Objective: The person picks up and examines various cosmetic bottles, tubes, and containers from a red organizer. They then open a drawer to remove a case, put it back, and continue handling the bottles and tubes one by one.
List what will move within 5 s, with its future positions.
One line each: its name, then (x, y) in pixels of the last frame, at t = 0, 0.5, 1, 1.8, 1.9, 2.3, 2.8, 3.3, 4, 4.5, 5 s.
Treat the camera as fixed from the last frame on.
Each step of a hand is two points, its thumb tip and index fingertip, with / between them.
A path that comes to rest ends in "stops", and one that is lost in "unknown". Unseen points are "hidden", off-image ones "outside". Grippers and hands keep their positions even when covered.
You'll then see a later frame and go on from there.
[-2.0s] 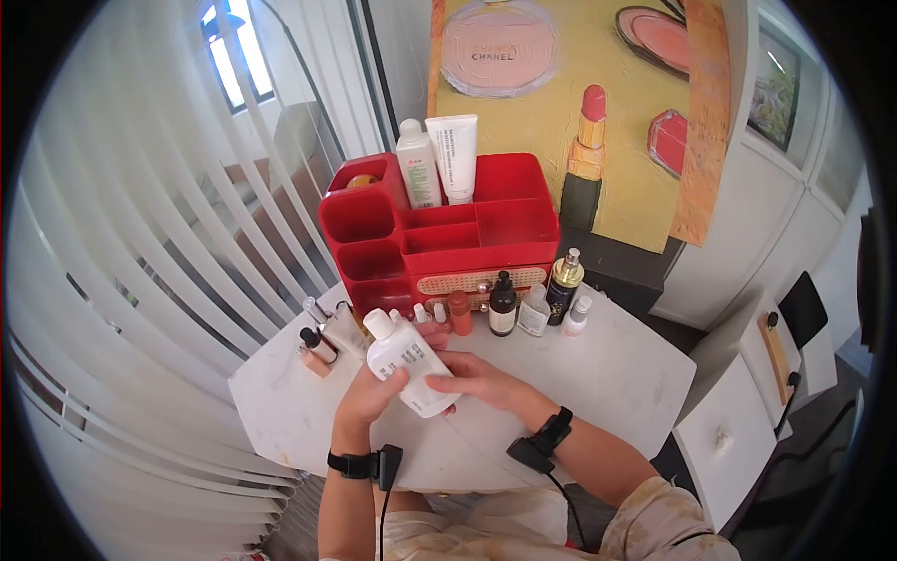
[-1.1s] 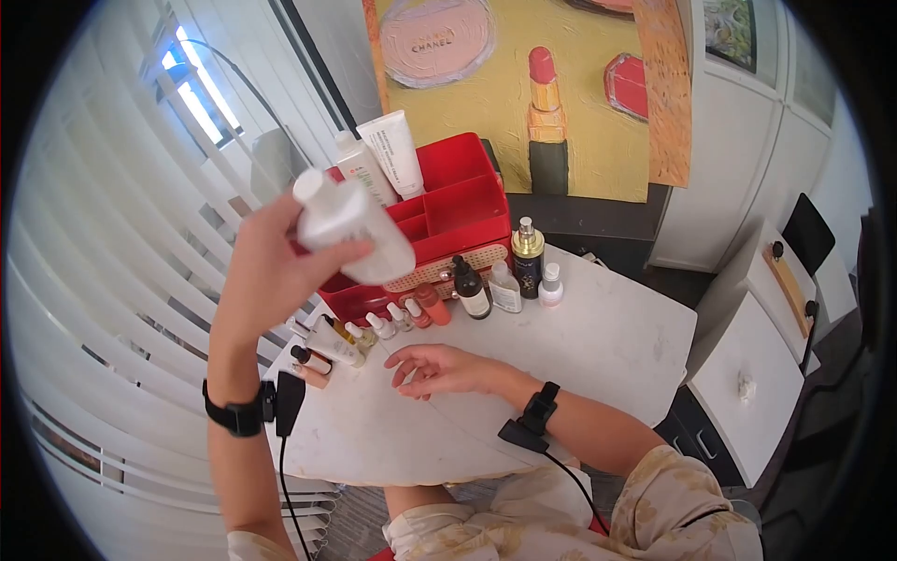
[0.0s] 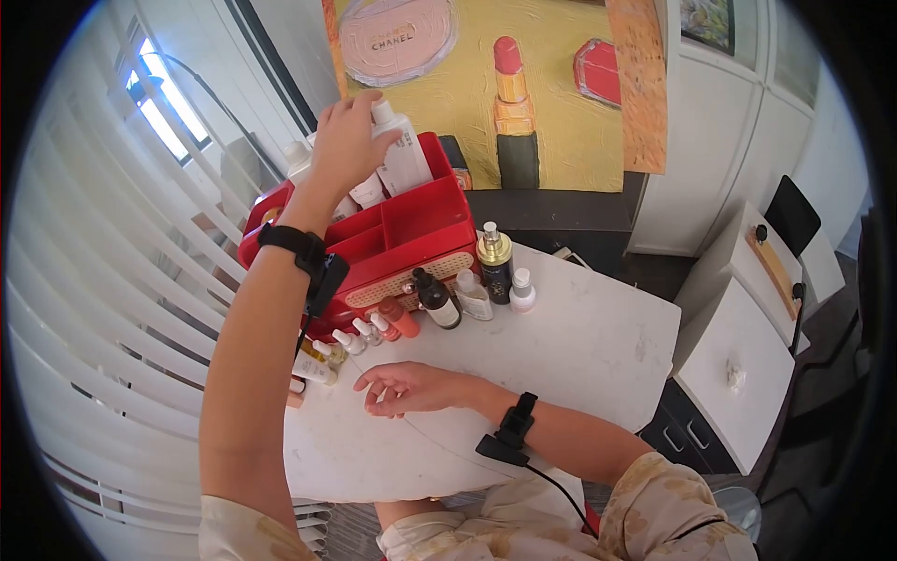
flat white lotion bottle: (401, 151) (393, 155) (389, 159) (381, 156) stops
dark spray bottle with gold top: (495, 265) (495, 265) (495, 265) (495, 265) (496, 269) (496, 268) (460, 152) (405, 134) (416, 147) stops
left hand: (395, 135)/(378, 98) (391, 119)/(366, 110) (385, 120)/(354, 114) (500, 245)/(486, 231) (499, 245)/(486, 232) (496, 241)/(484, 230) (439, 114)/(419, 106) (397, 97)/(380, 91) (410, 105)/(402, 93) (253, 296)/(247, 286) (290, 406)/(271, 386)

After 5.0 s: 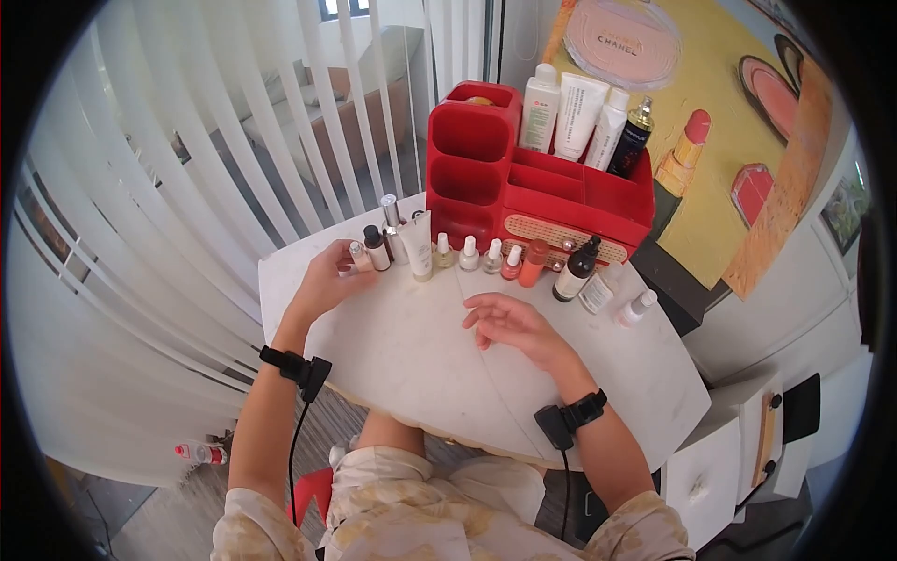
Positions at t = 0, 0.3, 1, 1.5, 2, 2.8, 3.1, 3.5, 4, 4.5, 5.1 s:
peach foundation bottle: (362, 259) (375, 293) (499, 275) (497, 271) (501, 271) (503, 277) (499, 271) (499, 272) (503, 272) (502, 276) (498, 281)
left hand: (371, 277)/(358, 247) (387, 305)/(382, 279) (488, 263)/(485, 264) (477, 253)/(489, 263) (475, 255)/(489, 258) (495, 293)/(494, 253) (497, 295)/(495, 254) (490, 273)/(490, 258) (481, 258)/(489, 262) (479, 259)/(486, 257) (495, 280)/(493, 258)
right hand: (485, 326)/(468, 306) (489, 316)/(469, 302) (506, 288)/(495, 272) (514, 287)/(498, 270) (518, 285)/(500, 270) (517, 284)/(505, 265) (504, 294)/(497, 265) (518, 284)/(501, 265) (525, 281)/(502, 267) (523, 279)/(503, 266) (508, 287)/(507, 277)

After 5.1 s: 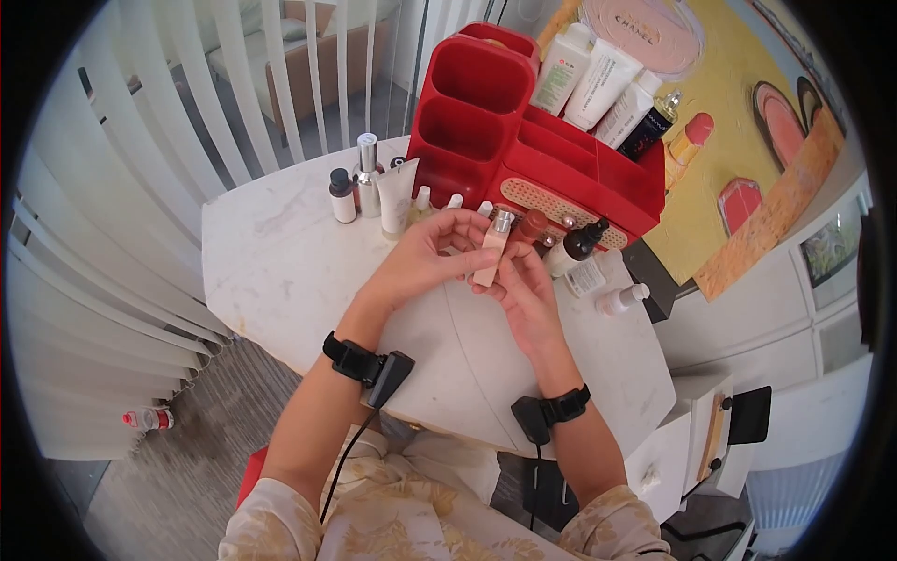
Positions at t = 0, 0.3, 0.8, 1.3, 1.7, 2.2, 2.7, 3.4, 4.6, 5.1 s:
peach foundation bottle: (491, 254) (484, 251) (467, 241) (597, 123) (577, 99) (556, 99) (553, 100) stops
shiny silver bottle: (369, 178) (369, 178) (369, 178) hidden hidden hidden hidden (369, 164) (499, 242) (497, 240)
left hand: (492, 254)/(487, 226) (490, 258)/(483, 223) (483, 244)/(480, 218) (609, 133)/(611, 96) (588, 96)/(597, 75) (558, 96)/(563, 86) (567, 102)/(570, 92) (372, 154)/(365, 137) (514, 185)/(524, 197) (507, 186)/(517, 202)
right hand: (503, 263)/(501, 251) (496, 269)/(499, 263) (485, 283)/(494, 281) (484, 287)/(493, 285) (484, 286)/(493, 285) (481, 285)/(489, 284) (479, 286)/(488, 283) (483, 286)/(491, 285) (536, 267)/(486, 255) (525, 263)/(483, 252)

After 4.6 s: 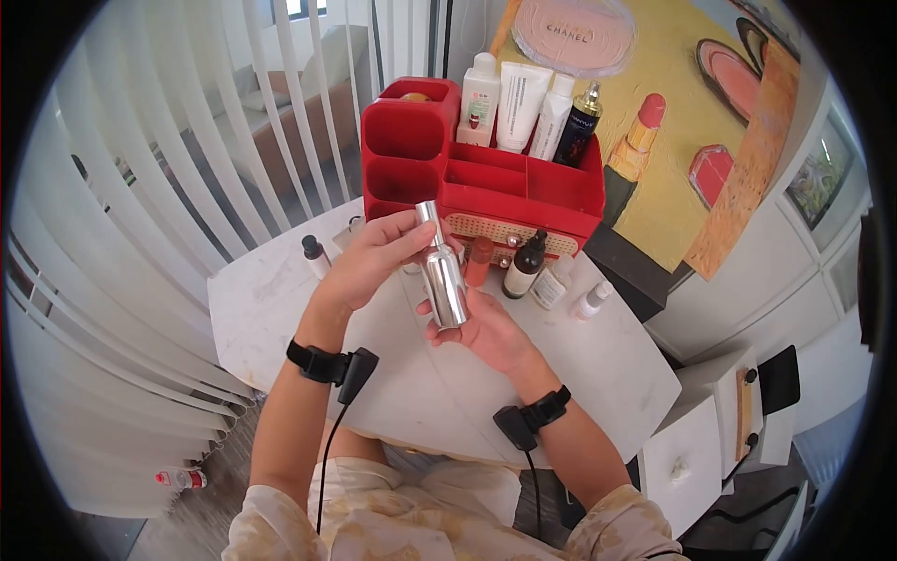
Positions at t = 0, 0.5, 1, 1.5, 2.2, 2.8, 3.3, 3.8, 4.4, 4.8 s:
left hand: (430, 222)/(449, 229) (436, 223)/(453, 234) (449, 236)/(434, 248) (448, 230)/(426, 247) (457, 236)/(445, 255) stops
right hand: (475, 287)/(432, 285) (467, 286)/(433, 284) (458, 285)/(425, 291) (450, 298)/(435, 282) (448, 297)/(428, 297) (433, 320)/(426, 297) (440, 309)/(426, 296) stops

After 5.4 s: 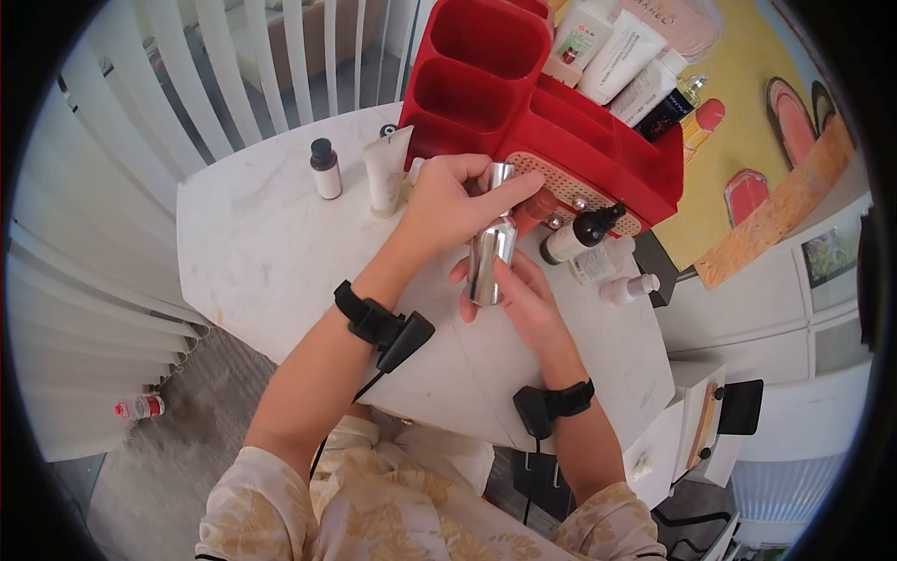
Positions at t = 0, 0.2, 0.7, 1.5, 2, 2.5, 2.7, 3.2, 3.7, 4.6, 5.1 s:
shiny silver bottle: (493, 241) (489, 242) (508, 221) (698, 133) (684, 125) (643, 79) (639, 83) (672, 134) (679, 158) stops
white UV cream tube with metallic cap: (387, 171) (387, 171) hidden hidden hidden hidden hidden hidden hidden (394, 178) (453, 233)
left hand: (528, 184)/(504, 200) (521, 183)/(502, 199) (565, 183)/(547, 184) (723, 147)/(718, 120) (718, 124)/(702, 95) (679, 70)/(663, 45) (674, 78)/(659, 53) (714, 133)/(691, 98) (713, 161)/(701, 128) (399, 164)/(376, 151) (456, 175)/(450, 197)
right hand: (498, 266)/(469, 245) (499, 266)/(470, 248) (479, 287)/(464, 260) (489, 281)/(460, 273) (487, 278)/(459, 274) (488, 277)/(460, 274) (488, 279)/(461, 275) (485, 279)/(460, 274) (484, 277)/(458, 274) (500, 259)/(456, 263) (488, 267)/(456, 258)

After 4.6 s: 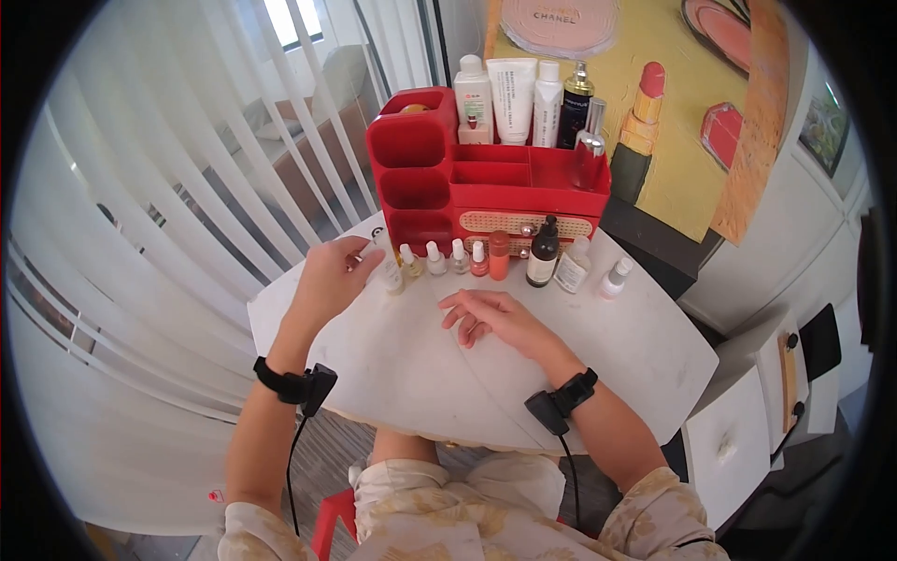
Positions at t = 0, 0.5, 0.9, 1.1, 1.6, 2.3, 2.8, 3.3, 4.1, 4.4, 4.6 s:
white UV cream tube with metallic cap: (385, 262) (434, 287) (440, 282) (446, 276) (451, 274) (445, 275) (443, 278) (445, 279) (458, 285) stops
left hand: (376, 253)/(364, 249) (409, 247)/(416, 263) (404, 239)/(424, 253) (402, 242)/(423, 247) (424, 254)/(440, 244) (442, 269)/(447, 257) (445, 274)/(456, 251) (448, 273)/(457, 253) (457, 295)/(473, 278) stops
right hand: (464, 293)/(442, 307) (459, 301)/(443, 303) (458, 301)/(445, 306) (461, 293)/(450, 291) (479, 280)/(453, 286) (466, 289)/(449, 290) (466, 291)/(450, 294) (465, 291)/(449, 296) (459, 309)/(450, 306) stops

